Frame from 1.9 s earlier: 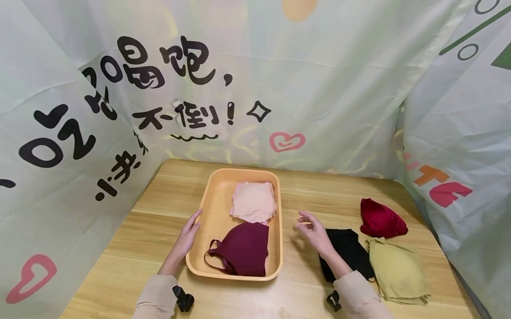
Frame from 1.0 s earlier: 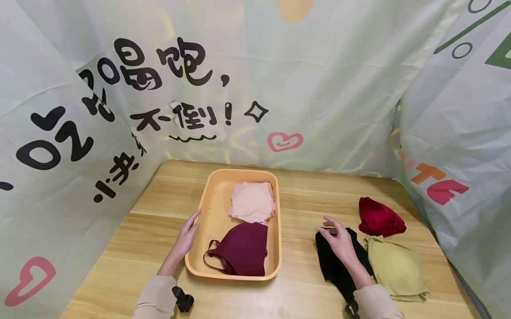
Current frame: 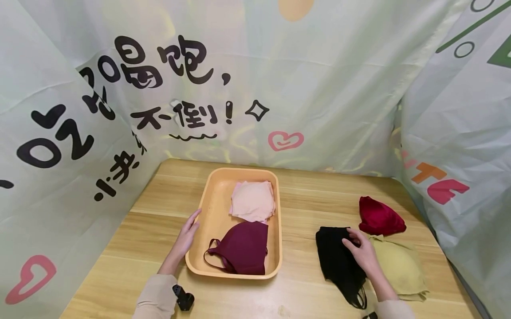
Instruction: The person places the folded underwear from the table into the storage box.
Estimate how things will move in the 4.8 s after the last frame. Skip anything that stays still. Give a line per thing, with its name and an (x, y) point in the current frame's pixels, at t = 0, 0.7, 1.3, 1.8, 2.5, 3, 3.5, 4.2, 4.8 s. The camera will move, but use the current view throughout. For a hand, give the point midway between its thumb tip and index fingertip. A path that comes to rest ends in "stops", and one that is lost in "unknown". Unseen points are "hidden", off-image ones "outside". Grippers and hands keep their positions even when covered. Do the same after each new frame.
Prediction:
black folded bra: (340, 257) (341, 258) (339, 258) (338, 257) (334, 247) (330, 242) (323, 237) (296, 235) (271, 238)
right hand: (351, 236) (355, 249) (354, 247) (350, 243) (352, 233) (348, 227) (343, 223) (316, 222) (290, 227)

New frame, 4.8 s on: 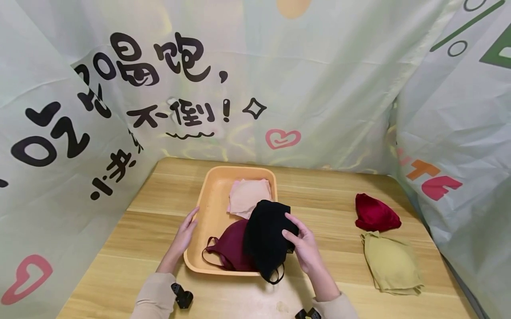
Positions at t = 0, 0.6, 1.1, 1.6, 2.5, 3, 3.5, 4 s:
black folded bra: (269, 236) (254, 239) (255, 219) (245, 237) stops
right hand: (288, 224) (271, 227) (273, 211) (260, 229) (261, 229) (278, 232) (320, 230) (362, 234)

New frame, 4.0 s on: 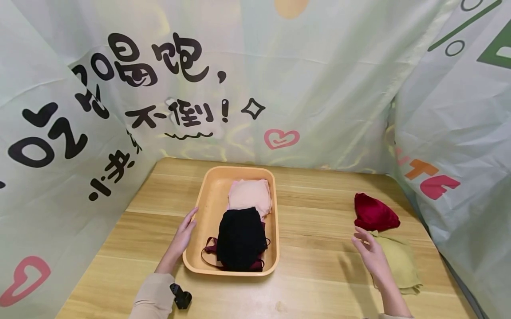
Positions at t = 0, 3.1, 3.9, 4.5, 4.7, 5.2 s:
yellow folded bra: (394, 263) hidden (379, 254) (357, 238) (347, 234) (331, 231)

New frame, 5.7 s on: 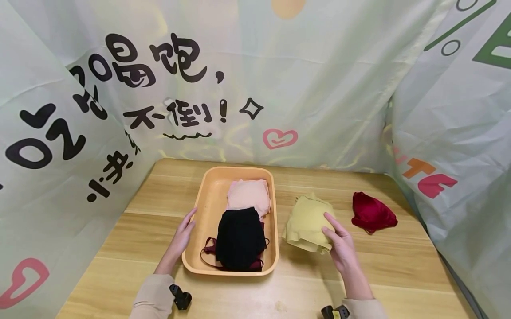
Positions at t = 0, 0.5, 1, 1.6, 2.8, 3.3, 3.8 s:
yellow folded bra: (310, 223) (296, 222) (277, 221) (248, 228) (242, 237) stops
right hand: (329, 221) (313, 220) (293, 221) (261, 226) (254, 237) (265, 238) (294, 227)

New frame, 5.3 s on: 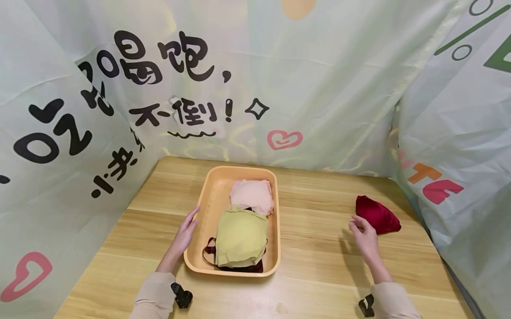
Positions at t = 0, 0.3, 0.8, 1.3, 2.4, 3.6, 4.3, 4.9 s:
red folded bra: (377, 214) (377, 214) (377, 214) (373, 215) (374, 215) (367, 216) stops
right hand: (357, 220) (364, 219) (385, 214) (397, 213) (398, 214) (382, 212) (383, 218) (381, 212)

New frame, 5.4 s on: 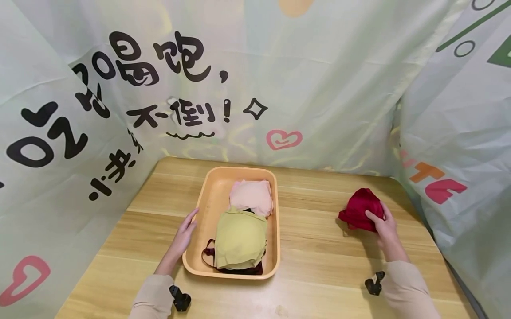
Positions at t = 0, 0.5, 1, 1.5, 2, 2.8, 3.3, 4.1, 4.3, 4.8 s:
red folded bra: (362, 210) (345, 200) (330, 198) (319, 197) (307, 196) (273, 192) (256, 188) (249, 192) (243, 193) (242, 194)
right hand: (379, 205) (363, 196) (347, 193) (336, 194) (323, 192) (289, 187) (270, 183) (262, 189) (263, 193) (265, 197)

